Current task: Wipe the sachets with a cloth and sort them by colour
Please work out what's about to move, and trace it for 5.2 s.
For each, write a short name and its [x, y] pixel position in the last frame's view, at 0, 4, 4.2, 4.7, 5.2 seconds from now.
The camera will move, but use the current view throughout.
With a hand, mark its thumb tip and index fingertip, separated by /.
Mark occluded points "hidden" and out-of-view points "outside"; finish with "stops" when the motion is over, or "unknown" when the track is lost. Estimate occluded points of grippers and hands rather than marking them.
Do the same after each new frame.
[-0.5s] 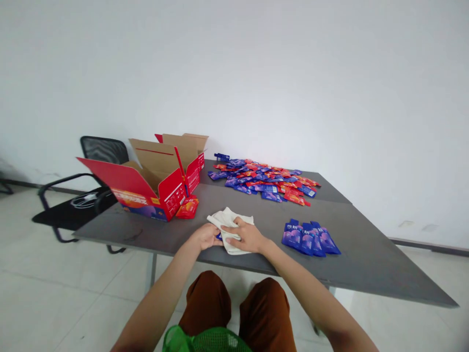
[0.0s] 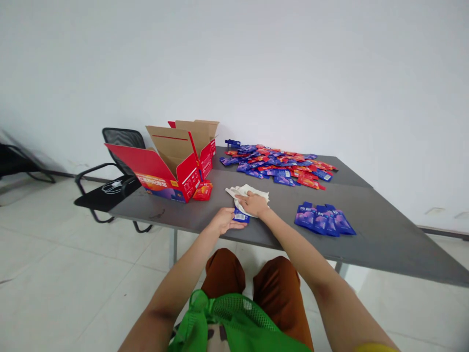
white cloth: [248, 197] [261, 249] [246, 250] [257, 202] [247, 208]
blue sachet: [241, 216] [298, 211] stops
blue sachet: hidden [252, 205] [247, 203] [232, 207] hidden
left hand: [238, 217]/[243, 213] [234, 217]/[243, 207] [236, 223]/[240, 210] [228, 220]/[240, 213] [226, 222]/[238, 216]
right hand: [240, 200]/[237, 195] [273, 218]/[265, 209] [257, 225]/[255, 214] [279, 158]/[270, 160] [242, 205]/[244, 200]

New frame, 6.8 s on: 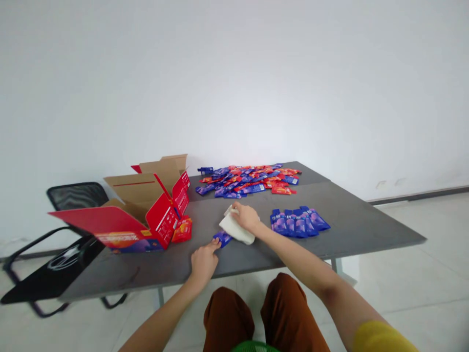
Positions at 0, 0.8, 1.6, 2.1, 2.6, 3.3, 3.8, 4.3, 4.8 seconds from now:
white cloth: [236, 226] [231, 227] [223, 235] [228, 237] [230, 221] [233, 241] [236, 252] [239, 264] [235, 251]
blue sachet: [221, 239] [221, 235] [231, 215] [226, 251] [229, 241] [209, 224] [278, 216] [292, 218] [284, 222]
left hand: [211, 251]/[221, 243] [213, 251]/[219, 245] [225, 227]/[228, 226] [226, 243]/[230, 238] [226, 245]/[231, 240] [202, 230]/[207, 221] [283, 229]/[279, 228] [281, 220]/[290, 219] [226, 201]/[231, 193]
right hand: [232, 215]/[234, 208] [225, 227]/[227, 220] [221, 233]/[222, 223] [223, 229]/[228, 226] [231, 217]/[234, 215] [233, 236]/[234, 227] unknown

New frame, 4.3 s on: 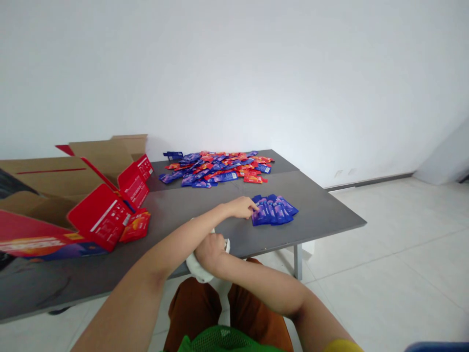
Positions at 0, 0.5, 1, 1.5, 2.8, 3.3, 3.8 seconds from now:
white cloth: [202, 262] [197, 249] [202, 248] [176, 243] [183, 241] [197, 219] [188, 224]
blue sachet: hidden [189, 180] [197, 200] [199, 219] [197, 220] [180, 233] [177, 236]
left hand: [249, 213]/[258, 212] [193, 193]/[200, 184] [184, 216]/[196, 212] [161, 256]/[178, 248] [151, 263]/[180, 245] [149, 265]/[180, 243] [152, 261]/[177, 241]
right hand: [198, 245]/[201, 241] [204, 238]/[202, 233] [200, 236]/[206, 229] [170, 231]/[177, 223] [178, 231]/[184, 223] [198, 211]/[200, 210] [190, 213]/[191, 212]

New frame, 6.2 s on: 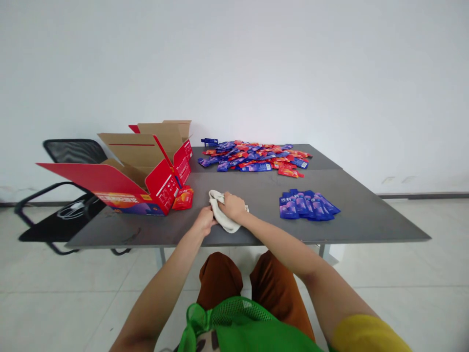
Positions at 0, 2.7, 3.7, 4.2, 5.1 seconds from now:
white cloth: [224, 213] [240, 238] [241, 232] [250, 222] [219, 212]
blue sachet: hidden hidden [250, 173] [236, 182] [198, 209]
left hand: [220, 209]/[222, 205] [271, 200]/[278, 202] [245, 178]/[256, 173] unknown
right hand: [221, 201]/[226, 198] [243, 219]/[243, 217] [246, 219]/[246, 216] [246, 208]/[252, 208] [219, 224]/[213, 211]

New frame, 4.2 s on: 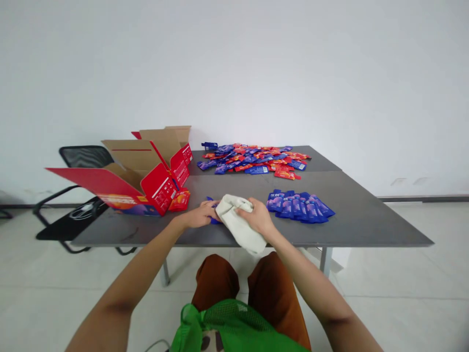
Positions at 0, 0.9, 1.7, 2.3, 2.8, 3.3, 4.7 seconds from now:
white cloth: [240, 223] [211, 213] [241, 212] [229, 215] [229, 216] [237, 199] [241, 201]
blue sachet: [231, 184] [190, 210] [223, 198] [229, 202] [234, 202] [228, 214] [227, 216]
right hand: [236, 209]/[243, 209] [210, 225]/[206, 212] [246, 205]/[235, 199] [226, 215]/[223, 208] [226, 215]/[225, 213] [234, 200]/[235, 197] [241, 197]/[237, 197]

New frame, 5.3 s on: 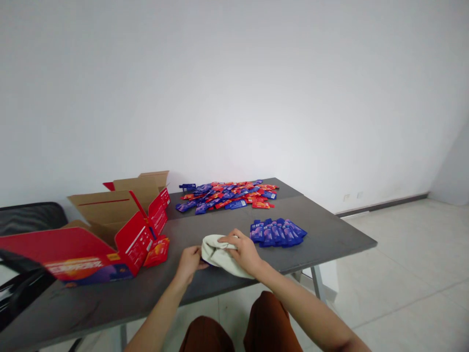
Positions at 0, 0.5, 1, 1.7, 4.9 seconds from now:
white cloth: [222, 254] [218, 258] [216, 266] [230, 245] [227, 267]
blue sachet: [213, 264] [213, 269] [213, 268] [213, 266] [245, 227]
left hand: [207, 250]/[211, 250] [210, 270]/[213, 264] unknown
right hand: [227, 248]/[218, 239] [217, 256]/[214, 249] [214, 261]/[212, 260] [229, 242]/[226, 242] [233, 261]/[227, 256]

